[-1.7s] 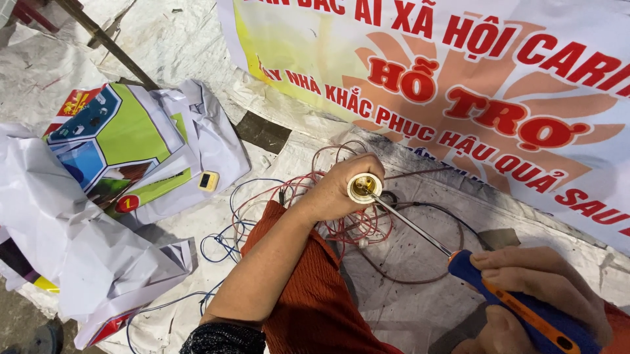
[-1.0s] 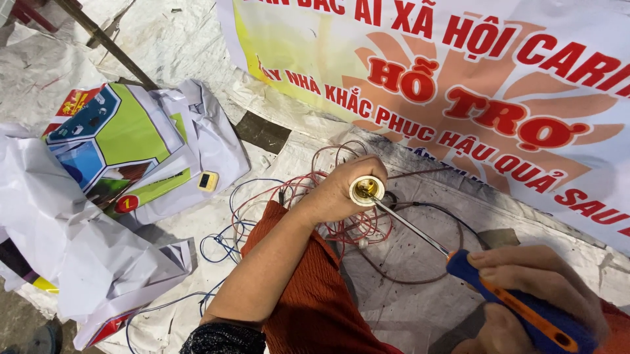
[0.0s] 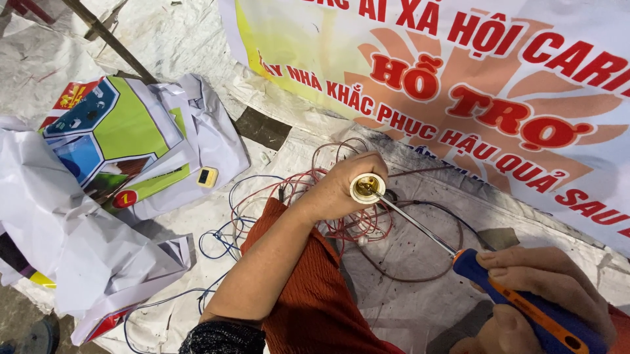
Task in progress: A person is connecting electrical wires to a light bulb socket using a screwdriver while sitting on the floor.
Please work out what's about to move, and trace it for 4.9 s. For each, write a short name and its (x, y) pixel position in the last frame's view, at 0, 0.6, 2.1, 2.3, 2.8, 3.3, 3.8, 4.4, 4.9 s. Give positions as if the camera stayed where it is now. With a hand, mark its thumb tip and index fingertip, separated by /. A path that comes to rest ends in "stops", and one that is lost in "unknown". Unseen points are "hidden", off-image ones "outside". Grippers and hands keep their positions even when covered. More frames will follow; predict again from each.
blue and orange screwdriver: (475, 269) (475, 268) (476, 267) (473, 267) (465, 268) (457, 266) (472, 261) (448, 258) (468, 255)
right hand: (497, 314)/(505, 280) (499, 312)/(505, 274) (499, 306)/(508, 272) (498, 309)/(499, 272) (482, 306)/(487, 275) (461, 298)/(472, 270) (483, 298)/(496, 263) (452, 289)/(460, 263) (475, 286)/(488, 255)

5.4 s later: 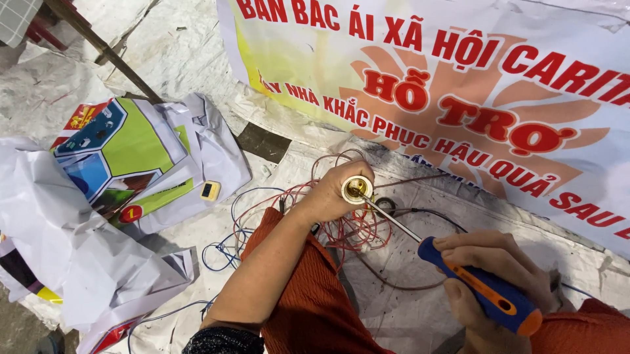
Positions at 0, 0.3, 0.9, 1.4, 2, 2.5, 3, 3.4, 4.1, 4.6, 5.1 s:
white light bulb socket: (356, 190) (355, 180) (358, 178) (358, 180) (336, 145) (336, 142) (327, 139) (330, 137) (332, 142) (322, 140) (293, 124)
blue and orange screwdriver: (439, 255) (434, 249) (433, 240) (441, 234) (492, 231) (470, 212) (441, 242) (438, 275) stops
small white socket cap: (359, 245) (359, 245) (359, 245) (359, 245) (359, 245) (359, 245) (359, 245) (359, 245) (380, 224) (377, 236) (378, 232)
tangled red electrical wire: (350, 226) (350, 226) (350, 226) (350, 226) (342, 218) (341, 214) (347, 201) (356, 184) (361, 179) (361, 178) (361, 191)
left hand: (363, 203)/(365, 188) (363, 200)/(366, 181) (365, 198)/(367, 178) (366, 201)/(369, 179) (330, 136)/(343, 142) (329, 133)/(335, 134) (336, 143)/(324, 127) (340, 145)/(330, 125) (344, 153)/(334, 129) (329, 148)/(319, 123) (288, 129)/(291, 109)
right hand: (445, 282)/(451, 258) (437, 278)/(447, 256) (438, 264)/(449, 241) (452, 254)/(459, 232) (523, 252)/(530, 234) (475, 227)/(495, 213) (412, 234)/(418, 219) (412, 265)/(414, 264) (378, 264)/(373, 245) (368, 264)/(373, 254) (362, 261)/(363, 247)

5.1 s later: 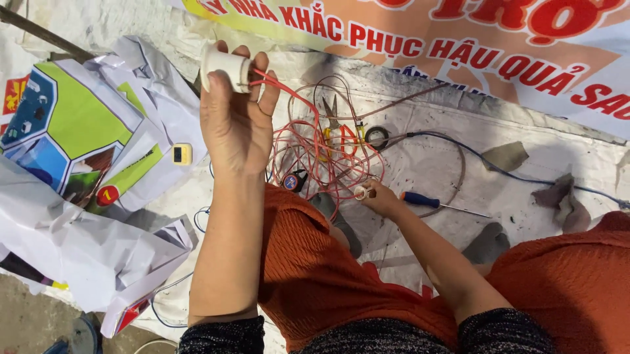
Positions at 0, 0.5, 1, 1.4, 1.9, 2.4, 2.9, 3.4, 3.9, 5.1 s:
white light bulb socket: (223, 69) (230, 66) (276, 78) (330, 94) (355, 97) (364, 106) (361, 108) (365, 112) (358, 107) (355, 104)
small white socket cap: (361, 193) (329, 191) (334, 158) (355, 137) (355, 143) (368, 135) (374, 133) (372, 139) (372, 132) (369, 133)
tangled red electrical wire: (323, 155) (327, 157) (324, 176) (334, 183) (342, 189) (345, 186) (346, 186) (348, 192) (344, 188) (341, 185)
left hand: (215, 80)/(217, 47) (221, 77)/(227, 43) (279, 84)/(264, 45) (347, 103)/(331, 68) (368, 103)/(356, 76) (381, 115)/(369, 80) (376, 122)/(365, 85) (377, 130)/(371, 92) (371, 121)/(363, 81) (375, 110)/(355, 91)
right hand: (362, 203)/(362, 188) (333, 201)/(331, 189) (333, 175)/(329, 154) (355, 156)/(358, 138) (346, 163)/(362, 143) (358, 148)/(379, 129) (363, 144)/(377, 123) (384, 137)/(366, 126) (364, 147)/(377, 123) (370, 134)/(367, 131)

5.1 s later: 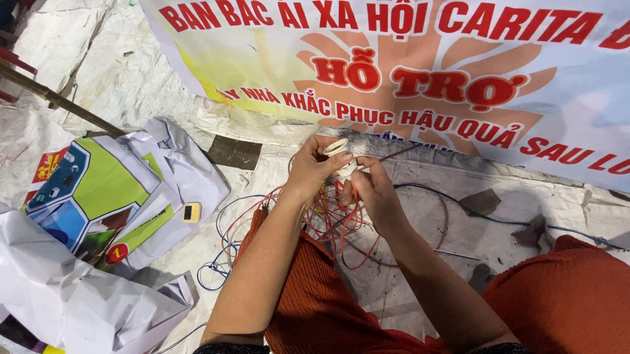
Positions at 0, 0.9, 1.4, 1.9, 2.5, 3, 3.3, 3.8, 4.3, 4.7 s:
white light bulb socket: (338, 151) (342, 154) (340, 152) (350, 157) (351, 152) (358, 155) (350, 151) (358, 155) stops
small white socket cap: (346, 169) (350, 171) (349, 171) (358, 177) (359, 168) stops
left hand: (352, 155)/(338, 143) (355, 157)/(340, 144) (356, 157)/(338, 146) (364, 159)/(350, 148) (368, 154)/(350, 147) (368, 158)/(362, 141) (361, 154)/(353, 138) (363, 159)/(360, 140) stops
right hand: (349, 172)/(348, 171) (346, 180)/(356, 166) (345, 181)/(357, 167) (364, 166)/(354, 185) (359, 174)/(362, 171) (375, 161)/(370, 188) (355, 178)/(368, 167) (375, 166)/(355, 183) (352, 178)/(367, 169) (360, 176)/(356, 186)

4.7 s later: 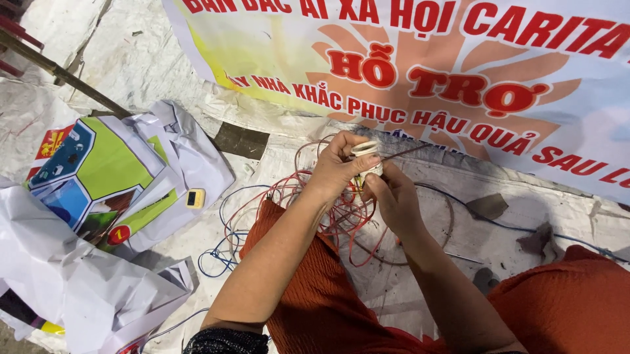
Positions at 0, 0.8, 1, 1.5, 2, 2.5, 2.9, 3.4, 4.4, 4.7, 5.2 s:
white light bulb socket: (366, 153) (370, 156) (370, 156) (352, 143) (343, 145) (334, 138) (330, 139) (311, 130) (333, 142) (344, 153) (350, 153)
blue and orange screwdriver: (449, 255) (449, 255) (449, 255) (449, 255) (449, 255) (435, 249) (424, 192) (412, 169) (404, 201) (507, 177) (422, 215)
small white socket cap: (372, 171) (373, 179) (373, 179) (356, 162) (342, 162) (332, 157) (330, 157) (316, 148) hidden hidden hidden
tangled red electrical wire: (345, 214) (345, 215) (344, 215) (344, 213) (339, 216) (341, 205) (334, 209) (329, 216) (329, 217) (335, 217) (337, 218)
left hand: (379, 159)/(367, 140) (377, 161)/(371, 144) (377, 160)/(372, 144) (349, 136)/(357, 120) (327, 126)/(353, 118) (323, 120)/(349, 120) (310, 114)/(346, 126) (288, 111)/(322, 117) (348, 155)/(347, 132) (363, 173)/(362, 145) (363, 173)/(362, 149)
right hand: (369, 176)/(364, 186) (383, 174)/(372, 186) (383, 174)/(372, 187) (382, 166)/(369, 165) (374, 172)/(374, 167) (407, 245)/(407, 241) (393, 198)/(403, 183) (482, 167)/(503, 139) (454, 210)/(486, 181) (568, 200)/(605, 168) (436, 237)/(489, 218)

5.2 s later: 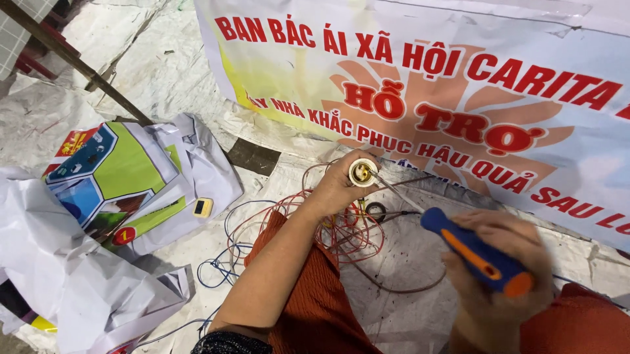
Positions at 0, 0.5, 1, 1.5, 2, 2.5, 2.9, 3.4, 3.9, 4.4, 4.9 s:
blue and orange screwdriver: (436, 221) (425, 221) (441, 217) (446, 213) (448, 213) (449, 218) (438, 223) (430, 231) (432, 232) (426, 231) (406, 230)
right hand: (443, 251)/(492, 236) (435, 253)/(481, 241) (457, 245)/(509, 232) (468, 251)/(502, 225) (476, 249)/(507, 225) (477, 252)/(518, 227) (454, 261)/(495, 244) (440, 267)/(480, 257) (441, 273)/(487, 259) (436, 268)/(476, 255) (413, 270)/(439, 259)

